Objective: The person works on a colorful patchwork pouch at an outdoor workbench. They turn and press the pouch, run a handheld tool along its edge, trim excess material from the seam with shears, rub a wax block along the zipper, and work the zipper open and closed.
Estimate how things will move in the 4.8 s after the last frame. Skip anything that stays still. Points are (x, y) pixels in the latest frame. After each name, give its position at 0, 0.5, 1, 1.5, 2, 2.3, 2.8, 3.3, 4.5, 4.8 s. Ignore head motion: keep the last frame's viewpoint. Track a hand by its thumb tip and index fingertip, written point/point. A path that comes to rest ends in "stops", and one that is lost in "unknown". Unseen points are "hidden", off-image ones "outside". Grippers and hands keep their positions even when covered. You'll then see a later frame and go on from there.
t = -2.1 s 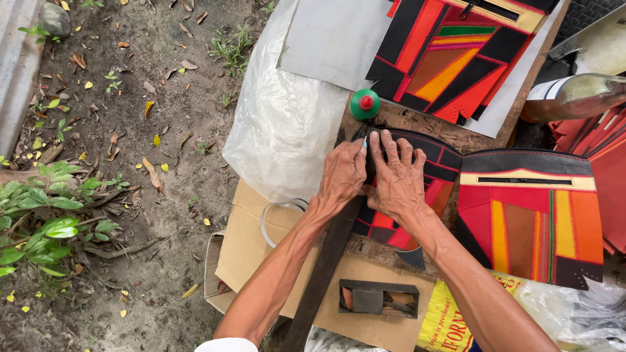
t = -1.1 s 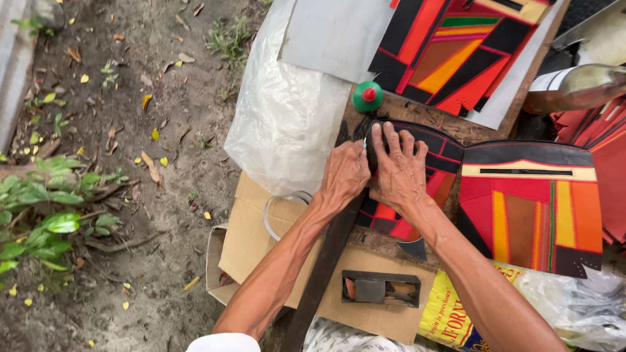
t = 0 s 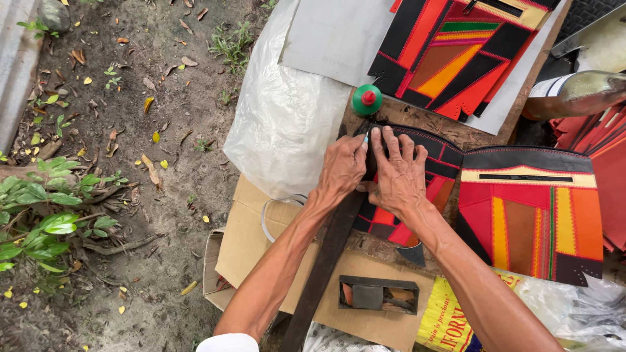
light blue utility knife: (365, 143) (366, 141) (356, 160) (349, 171) (366, 141) (368, 140) (364, 147) (344, 198) (342, 188) (344, 200)
long dark metal ruler: (330, 252) (329, 252) (329, 255) (328, 256) (330, 254) (330, 254) (329, 253) (328, 263) (328, 261) (327, 267)
left hand: (363, 143)/(367, 139) (364, 145)/(365, 145) (356, 168)/(358, 164) (346, 173)/(349, 171) (365, 142)/(367, 139) (365, 142)/(365, 144) (361, 153)/(362, 152) (340, 204)/(343, 202) (358, 197)/(340, 183) (359, 214)/(338, 201)
right hand: (364, 191)/(376, 131) (375, 193)/(375, 131) (372, 190)/(376, 131) (362, 190)/(379, 131) (370, 191)/(378, 132) (372, 192)/(377, 132) (378, 196)/(377, 133) (360, 190)/(379, 129) (384, 176)/(409, 121) (397, 181)/(418, 131)

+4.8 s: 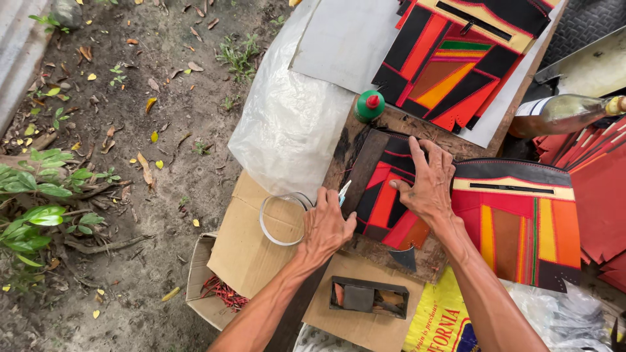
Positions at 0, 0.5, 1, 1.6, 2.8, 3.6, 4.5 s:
patchwork zipper pouch: (465, 207) (463, 211) (443, 206) (430, 201) (430, 210) (444, 223) outside
light blue utility knife: (341, 197) (316, 186) (323, 167) hidden (317, 188) stops
long dark metal ruler: (321, 262) (304, 246) (310, 229) (307, 238) stops
green glue bottle with red nozzle: (370, 106) (370, 106) (370, 106) (370, 106) (262, 256) (339, 245) (339, 245)
left hand: (354, 214)/(334, 200) (330, 196)/(313, 185) (326, 179)/(317, 165) (346, 154)/(328, 127) (280, 254)/(253, 245) (360, 251)/(336, 214) outside
right hand: (392, 185)/(414, 138) (394, 185)/(414, 140) (402, 180)/(418, 134) (406, 167)/(418, 134) (431, 168)/(434, 153) (460, 188)/(460, 173) outside

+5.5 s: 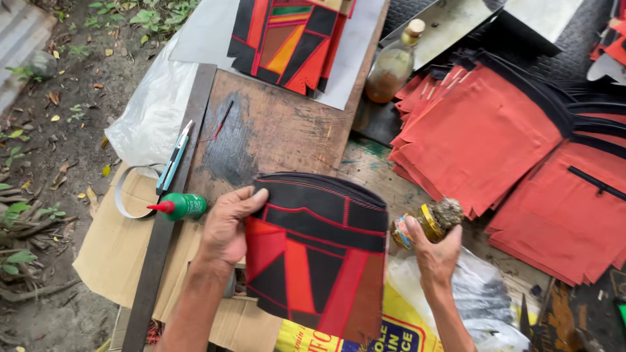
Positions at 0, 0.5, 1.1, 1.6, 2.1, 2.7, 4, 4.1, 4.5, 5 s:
patchwork zipper pouch: (315, 254) (330, 260) (328, 251) (316, 261) (312, 278) (326, 262) (396, 324) (395, 329) (394, 346) (400, 333)
small yellow-labelled jar with crusty top: (426, 224) (338, 143) (318, 121) (313, 123) (364, 107) (378, 113) stops
left hand: (261, 193)/(269, 191) (288, 198)/(286, 205) (284, 194)/(284, 200) (270, 210)/(275, 212) (267, 230)/(267, 235) (280, 210)/(279, 216) (408, 314)/(415, 292) (411, 322)/(414, 302) (400, 300)/(400, 291) (379, 264)/(380, 255)
right hand: (409, 221)/(434, 215) (322, 161)/(348, 121) (310, 142)/(327, 95) (379, 166)/(377, 151) (349, 117)/(376, 93) (396, 127)/(417, 98) outside outside outside outside

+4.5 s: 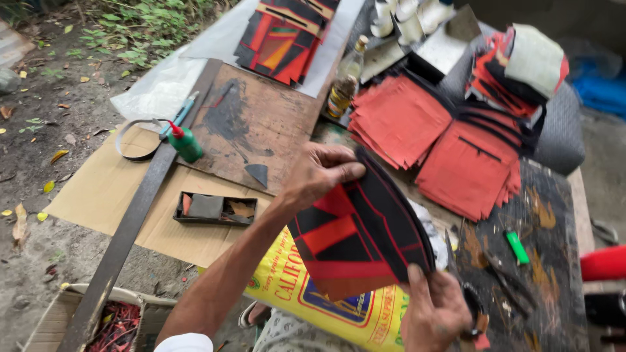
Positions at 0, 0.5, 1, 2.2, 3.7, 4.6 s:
patchwork zipper pouch: (357, 227) (361, 212) (366, 207) (372, 254) (361, 257) (360, 262)
black-handled shears: (468, 293) (468, 293) (468, 293) (450, 298) (431, 351) outside
left hand: (361, 169)/(360, 169) (346, 154)/(346, 151) (370, 151)/(367, 138) (417, 255)/(440, 254) (406, 280)/(431, 284) (402, 283)/(426, 286)
right hand: (414, 270)/(424, 266) (416, 249)/(422, 244) (412, 256)/(423, 254) (450, 322)/(467, 306) outside outside

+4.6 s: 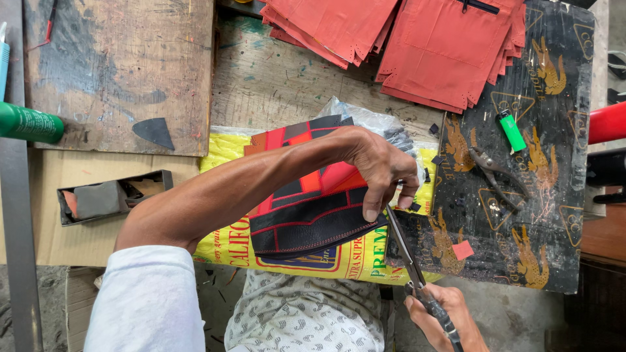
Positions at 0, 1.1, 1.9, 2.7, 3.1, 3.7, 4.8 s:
patchwork zipper pouch: (315, 200) (299, 189) (288, 209) (273, 181) (278, 182) (290, 178) (285, 184)
black-handled shears: (414, 272) (454, 231) stops
clear plastic bag of zipper sliders: (377, 127) (392, 143) (370, 139) (374, 133) (351, 130) stops
small black zipper slider: hidden hidden hidden hidden (388, 165) (379, 161) (362, 148)
left hand: (365, 217)/(398, 208) (351, 162)/(363, 147) (346, 207)/(385, 181) (322, 183)/(339, 157) (330, 175)/(353, 142) (342, 169)/(339, 160) (342, 159)/(346, 158)
right hand: (414, 306)/(424, 301) (412, 168)/(418, 140) (428, 204)/(411, 193) (387, 170)/(388, 163) (394, 170)/(393, 159) (386, 173)/(385, 158) (370, 154)/(369, 140)

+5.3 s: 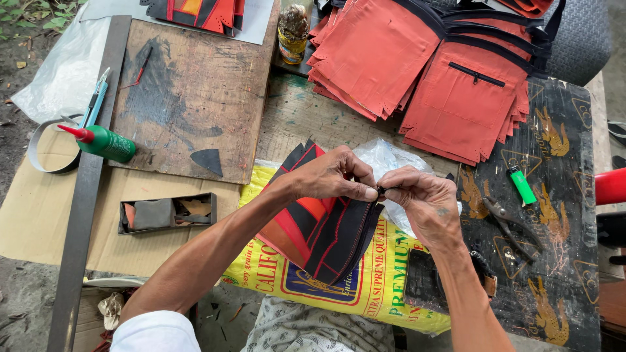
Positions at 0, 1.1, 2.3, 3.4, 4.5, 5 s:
patchwork zipper pouch: (319, 217) (318, 217) (259, 202) (352, 225) stops
small black zipper slider: (381, 190) (380, 193) hidden (369, 165) (370, 191) (370, 191)
left hand: (372, 197)/(368, 200) (374, 198)/(367, 200) (154, 39)/(173, 52) (359, 176)/(354, 175) (365, 183)/(365, 182) (365, 183)/(364, 182)
right hand: (387, 196)/(386, 185) (387, 198)/(386, 188) (394, 199)/(392, 188) (383, 190)/(400, 160) (385, 190)/(382, 167) (386, 189)/(385, 167)

